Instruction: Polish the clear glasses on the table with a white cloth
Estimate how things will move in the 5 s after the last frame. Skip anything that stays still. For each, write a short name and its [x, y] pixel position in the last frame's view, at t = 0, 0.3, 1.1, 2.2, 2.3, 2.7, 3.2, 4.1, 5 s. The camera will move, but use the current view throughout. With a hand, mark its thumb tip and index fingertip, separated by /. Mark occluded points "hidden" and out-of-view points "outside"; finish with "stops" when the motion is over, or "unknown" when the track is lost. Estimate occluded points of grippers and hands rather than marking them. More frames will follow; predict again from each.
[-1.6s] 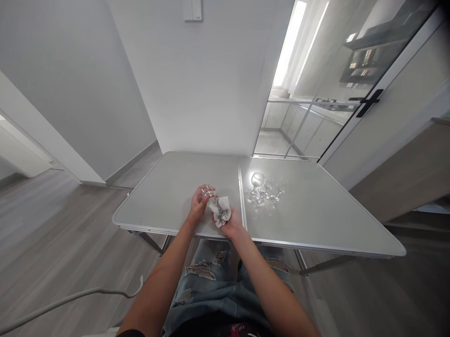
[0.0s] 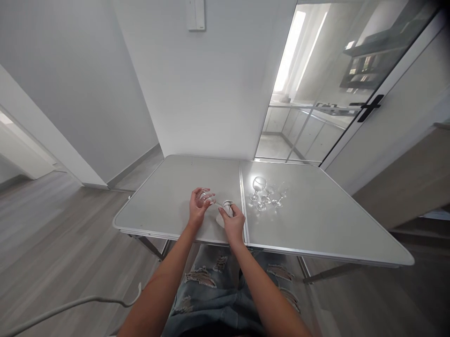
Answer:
white cloth: [224, 213] [227, 211] [223, 207] [229, 217] [242, 220] [283, 219] [277, 215] [245, 215] [249, 212]
clear stemmed glass: [208, 198] [207, 198] [205, 196] [227, 204] [241, 208] [279, 201] [276, 199] [272, 200] [272, 200]
left hand: [209, 201]/[202, 190] [209, 201]/[202, 190] [205, 198]/[199, 189] [207, 202]/[212, 195] [212, 199]/[213, 206] [223, 207]/[213, 213] [223, 208]/[214, 214] [230, 215]/[226, 221] [236, 213]/[232, 218]
right hand: [221, 207]/[224, 212] [227, 205]/[228, 208] [228, 204]/[228, 209] [227, 215]/[226, 214] [240, 217]/[238, 213] [281, 207]/[280, 208] [277, 204]/[277, 205] [243, 215]/[242, 217] [244, 210]/[244, 214]

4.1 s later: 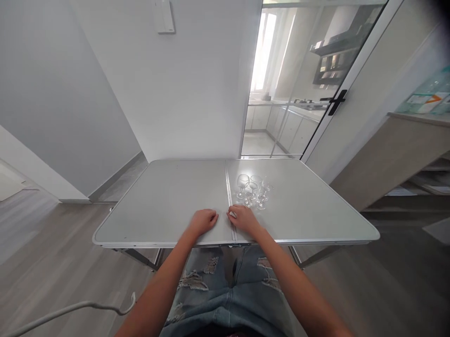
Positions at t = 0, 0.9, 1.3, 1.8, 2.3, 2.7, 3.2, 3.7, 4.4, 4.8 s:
white cloth: [232, 214] [235, 211] [235, 210] [236, 209] [235, 210] [247, 210] [265, 208] [264, 205] [197, 201] [194, 201]
clear stemmed glass: [255, 196] [255, 196] [255, 196] [255, 196] [255, 196] [255, 196] [262, 195] [261, 195] [195, 191] [191, 190]
clear stemmed glass: [242, 195] [242, 195] [242, 195] [242, 195] [242, 195] [242, 195] [246, 193] [243, 192] [177, 192] [177, 192]
left hand: [218, 216]/[214, 222] [224, 213]/[220, 218] [224, 213]/[220, 219] [224, 213]/[221, 218] [224, 213]/[221, 219] [225, 211]/[223, 215] [252, 204]/[245, 200] [243, 198]/[242, 198] [180, 196]/[181, 197] [178, 197]/[179, 195]
right hand: [230, 214]/[230, 216] [230, 210]/[231, 213] [230, 209]/[231, 213] [230, 209]/[231, 213] [230, 209]/[231, 213] [240, 203]/[244, 213] [261, 202]/[265, 200] [261, 201]/[261, 200] [193, 196]/[192, 195] [190, 197]/[190, 196]

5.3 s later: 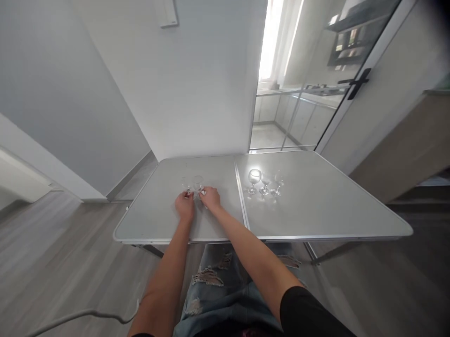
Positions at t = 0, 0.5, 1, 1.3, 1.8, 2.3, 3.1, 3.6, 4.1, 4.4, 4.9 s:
white cloth: [203, 195] [268, 195] [280, 195] [279, 195] [268, 190] [217, 199] [216, 198] [252, 198] [263, 196] [224, 207] [213, 208]
clear stemmed glass: [255, 180] [255, 180] [257, 178] [254, 179] [193, 198] [187, 197] [191, 195] stops
clear stemmed glass: [278, 184] [278, 184] [282, 181] [282, 180] [270, 182] [215, 187] stops
clear stemmed glass: [266, 184] [266, 184] [266, 184] [266, 184] [266, 184] [266, 184] [266, 184] [266, 184] [265, 182] [218, 191] [208, 193]
left hand: [193, 193]/[190, 192] [231, 197]/[227, 197] [260, 189]/[254, 186] [255, 186]/[254, 190] [198, 202]/[198, 203] [192, 202]/[192, 205] [196, 203]/[194, 207] [194, 205]/[191, 204] [195, 210]/[195, 218] stops
right hand: [201, 194]/[203, 190] [261, 192]/[266, 192] [276, 188]/[282, 185] [278, 187]/[280, 185] [263, 185]/[264, 183] [212, 190]/[213, 190] [212, 192]/[212, 189] [248, 195]/[252, 192] [262, 185]/[263, 185] [220, 197]/[219, 197] [207, 199]/[208, 199]

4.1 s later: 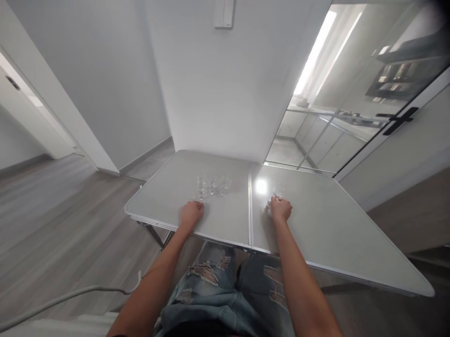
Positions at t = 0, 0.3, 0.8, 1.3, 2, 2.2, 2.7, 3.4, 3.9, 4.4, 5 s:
white cloth: [271, 208] [231, 209] [219, 207] [224, 213] [263, 219] [262, 219] [262, 218] [261, 213] [257, 209] [262, 202] [264, 199]
clear stemmed glass: [277, 195] [229, 192] [218, 192] [218, 193] [218, 193] [218, 193] [218, 193] [218, 193] [218, 193] [213, 194] [240, 198]
left hand: [201, 204]/[199, 212] [201, 205]/[200, 212] [202, 205]/[200, 211] [202, 205]/[201, 213] [243, 217]/[235, 221] [241, 216]/[233, 221] [242, 216]/[233, 220] [263, 215]/[260, 206] [247, 203]/[244, 199] [221, 197]/[211, 191] [240, 205]/[239, 195]
right hand: [273, 197]/[272, 198] [229, 198]/[228, 198] [216, 197]/[216, 197] [219, 204]/[225, 195] [260, 203]/[257, 206] [259, 205]/[256, 207] [260, 205]/[257, 206] [268, 206]/[261, 195] [260, 207]/[257, 203] [267, 201]/[267, 198] [267, 199]/[266, 200]

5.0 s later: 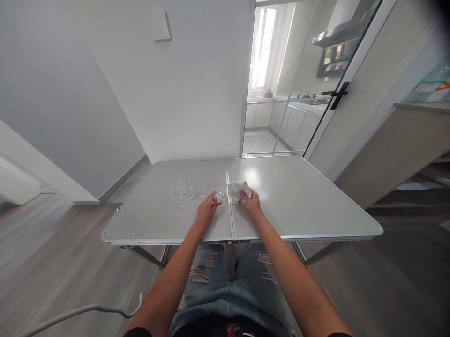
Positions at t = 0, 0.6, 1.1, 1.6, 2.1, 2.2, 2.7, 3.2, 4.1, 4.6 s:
white cloth: [238, 192] [234, 196] [236, 199] [234, 203] [241, 205] [241, 204] [231, 201] [235, 199] [232, 202] [235, 199]
clear stemmed glass: [220, 196] [224, 197] [231, 201] [232, 203] [234, 204] [234, 204] [230, 201] stops
left hand: [219, 202]/[217, 193] [222, 203]/[220, 192] [224, 206]/[226, 197] [226, 209]/[227, 198] [227, 209]/[228, 200] [226, 209]/[228, 199] [225, 206]/[224, 196] stops
right hand: [240, 191]/[241, 192] [235, 201]/[235, 200] [237, 201]/[240, 200] [248, 209]/[238, 212] [239, 204]/[238, 202] [238, 202]/[235, 199] [243, 206]/[236, 211] [236, 200]/[238, 197] [240, 205]/[236, 212] [235, 199]/[236, 195]

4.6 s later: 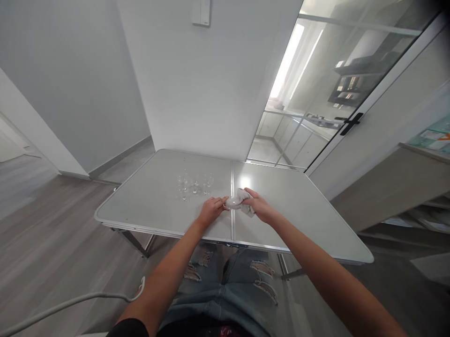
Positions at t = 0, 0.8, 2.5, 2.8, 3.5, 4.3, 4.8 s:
white cloth: [242, 201] [238, 202] [237, 202] [233, 203] [226, 197] stops
clear stemmed glass: [233, 202] [233, 204] [233, 202] [229, 201] [226, 201] [222, 199] [225, 194]
left hand: [228, 207]/[228, 198] [229, 208]/[226, 206] [228, 207]/[225, 206] [224, 203]/[223, 204] [227, 209]/[225, 208] [220, 200]/[221, 202] [225, 205]/[222, 204]
right hand: [243, 202]/[244, 198] [249, 206]/[242, 211] [240, 194]/[235, 194] [238, 201]/[234, 195] [225, 197]/[227, 201] [226, 206]/[222, 192] unknown

